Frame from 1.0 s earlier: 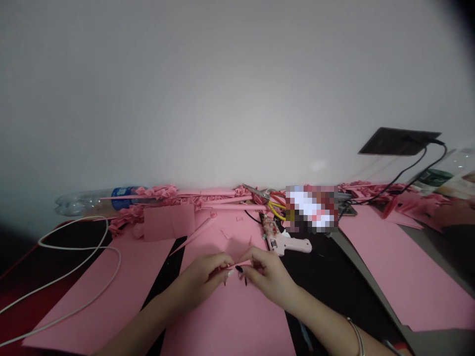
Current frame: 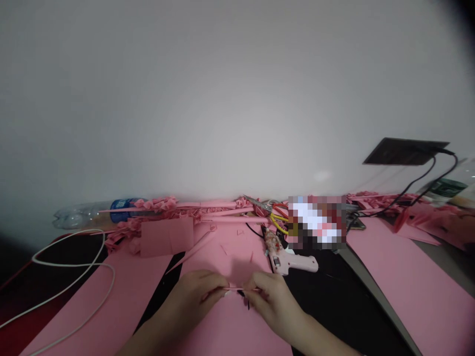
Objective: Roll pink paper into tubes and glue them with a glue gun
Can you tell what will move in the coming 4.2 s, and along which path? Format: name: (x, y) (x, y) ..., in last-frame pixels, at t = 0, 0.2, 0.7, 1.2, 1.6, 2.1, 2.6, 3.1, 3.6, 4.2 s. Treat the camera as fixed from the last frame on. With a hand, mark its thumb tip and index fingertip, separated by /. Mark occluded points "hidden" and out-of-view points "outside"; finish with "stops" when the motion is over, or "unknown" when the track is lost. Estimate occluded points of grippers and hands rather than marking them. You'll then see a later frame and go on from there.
flattened pink paper tube: (235, 289) (236, 289) (233, 284) (232, 268) (228, 268) (219, 255) (213, 254) (199, 267) (201, 272) (201, 272)
pink paper sheet: (100, 304) (100, 304) (100, 304) (100, 304) (100, 304) (100, 304) (100, 304) (100, 304) (99, 314) (97, 315)
left hand: (226, 287)/(224, 298) (226, 288)/(225, 298) (220, 278)/(215, 291) (212, 258)/(211, 268) (209, 255)/(208, 264) (194, 244)/(190, 261) (191, 243)/(192, 250) (173, 280)/(181, 263) (153, 292)/(150, 270) (118, 332)/(138, 293)
right hand: (247, 290)/(247, 306) (247, 289)/(248, 306) (248, 282)/(249, 296) (254, 264)/(255, 275) (255, 264)/(261, 275) (264, 257)/(261, 265) (268, 257)/(264, 266) (269, 261)/(263, 267) (269, 262)/(264, 271) (268, 261)/(264, 271)

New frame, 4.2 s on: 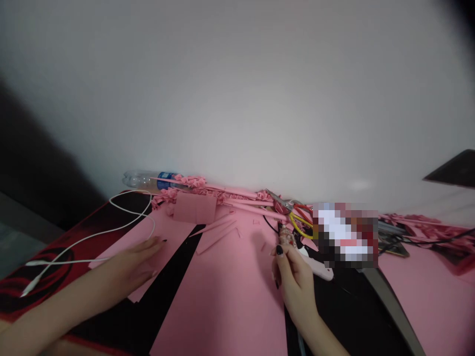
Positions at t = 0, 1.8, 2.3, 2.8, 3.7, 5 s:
pink paper sheet: (141, 249) hidden hidden (244, 262) (243, 263) (227, 303)
right hand: (278, 251)/(273, 259) (277, 252)/(271, 262) (271, 251)/(261, 258) unknown

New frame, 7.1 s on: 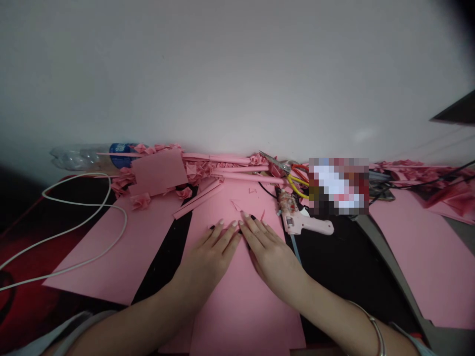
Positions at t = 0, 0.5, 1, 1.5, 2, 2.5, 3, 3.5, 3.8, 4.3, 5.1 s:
left hand: (224, 247)/(239, 234) (223, 249)/(239, 234) (224, 250)/(239, 235) (225, 255)/(239, 235) (221, 254)/(239, 235) (214, 254)/(236, 237) (201, 252)/(223, 233) (211, 240)/(215, 240) (215, 226)/(214, 234) (217, 227)/(222, 231) (216, 230)/(224, 232)
right hand: (257, 245)/(240, 224) (254, 245)/(240, 224) (253, 242)/(240, 223) (252, 243)/(240, 223) (253, 244)/(240, 225) (255, 244)/(244, 225) (269, 244)/(265, 227) (269, 232)/(261, 226) (260, 228)/(257, 228) (261, 227)/(254, 226) (262, 230)/(253, 233)

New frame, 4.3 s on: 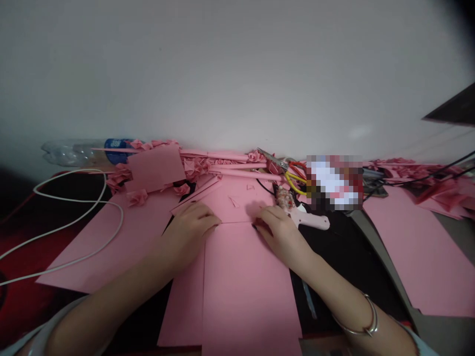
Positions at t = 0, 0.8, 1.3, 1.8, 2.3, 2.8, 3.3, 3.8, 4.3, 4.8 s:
left hand: (216, 223)/(221, 227) (214, 226)/(223, 227) (207, 235)/(223, 233) (204, 244)/(223, 230) (222, 246)/(238, 231) (226, 247)/(240, 233) (216, 250)/(233, 232) (200, 249)/(211, 240) (212, 228)/(210, 238) (215, 225)/(218, 231)
right hand: (259, 222)/(252, 221) (260, 225)/(251, 228) (256, 231)/(244, 226) (259, 237)/(244, 224) (242, 255)/(241, 225) (241, 254)/(241, 224) (242, 252)/(247, 221) (260, 241)/(261, 219) (263, 228)/(255, 231) (261, 226)/(255, 228)

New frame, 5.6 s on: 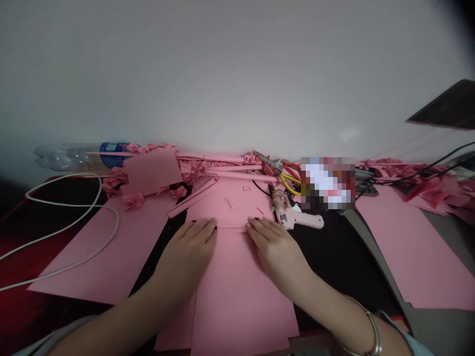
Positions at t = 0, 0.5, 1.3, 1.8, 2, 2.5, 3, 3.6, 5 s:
left hand: (209, 242)/(218, 233) (223, 255)/(232, 233) (211, 230)/(209, 240) (215, 225)/(216, 228) (213, 222)/(217, 226) (208, 232)/(218, 229) (219, 256)/(236, 233) (210, 241)/(220, 232) (209, 238)/(223, 230)
right hand: (257, 237)/(246, 227) (231, 262)/(232, 231) (258, 233)/(251, 234) (260, 227)/(253, 231) (261, 224)/(253, 229) (261, 228)/(249, 230) (234, 252)/(231, 226) (256, 244)/(248, 225) (267, 236)/(254, 235)

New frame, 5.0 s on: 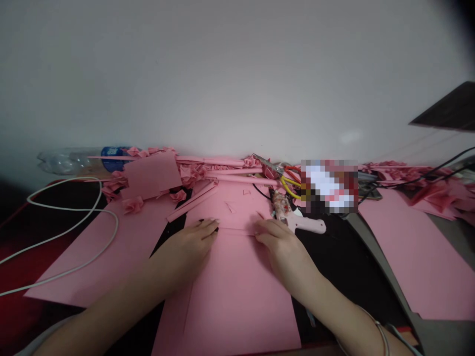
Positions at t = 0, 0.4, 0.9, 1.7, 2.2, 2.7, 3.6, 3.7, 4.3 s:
pink paper sheet: (235, 290) (234, 290) (235, 290) (239, 286) (237, 282) (239, 281) stops
left hand: (208, 244)/(223, 235) (221, 256)/(234, 236) (201, 237)/(204, 243) (205, 228)/(209, 232) (204, 228)/(213, 234) unknown
right hand: (268, 241)/(254, 240) (239, 258)/(231, 233) (263, 242)/(258, 243) (263, 234)/(257, 237) (263, 233)/(253, 234) (260, 231)/(252, 237) (261, 249)/(251, 233) (264, 245)/(256, 235) (265, 234)/(255, 230)

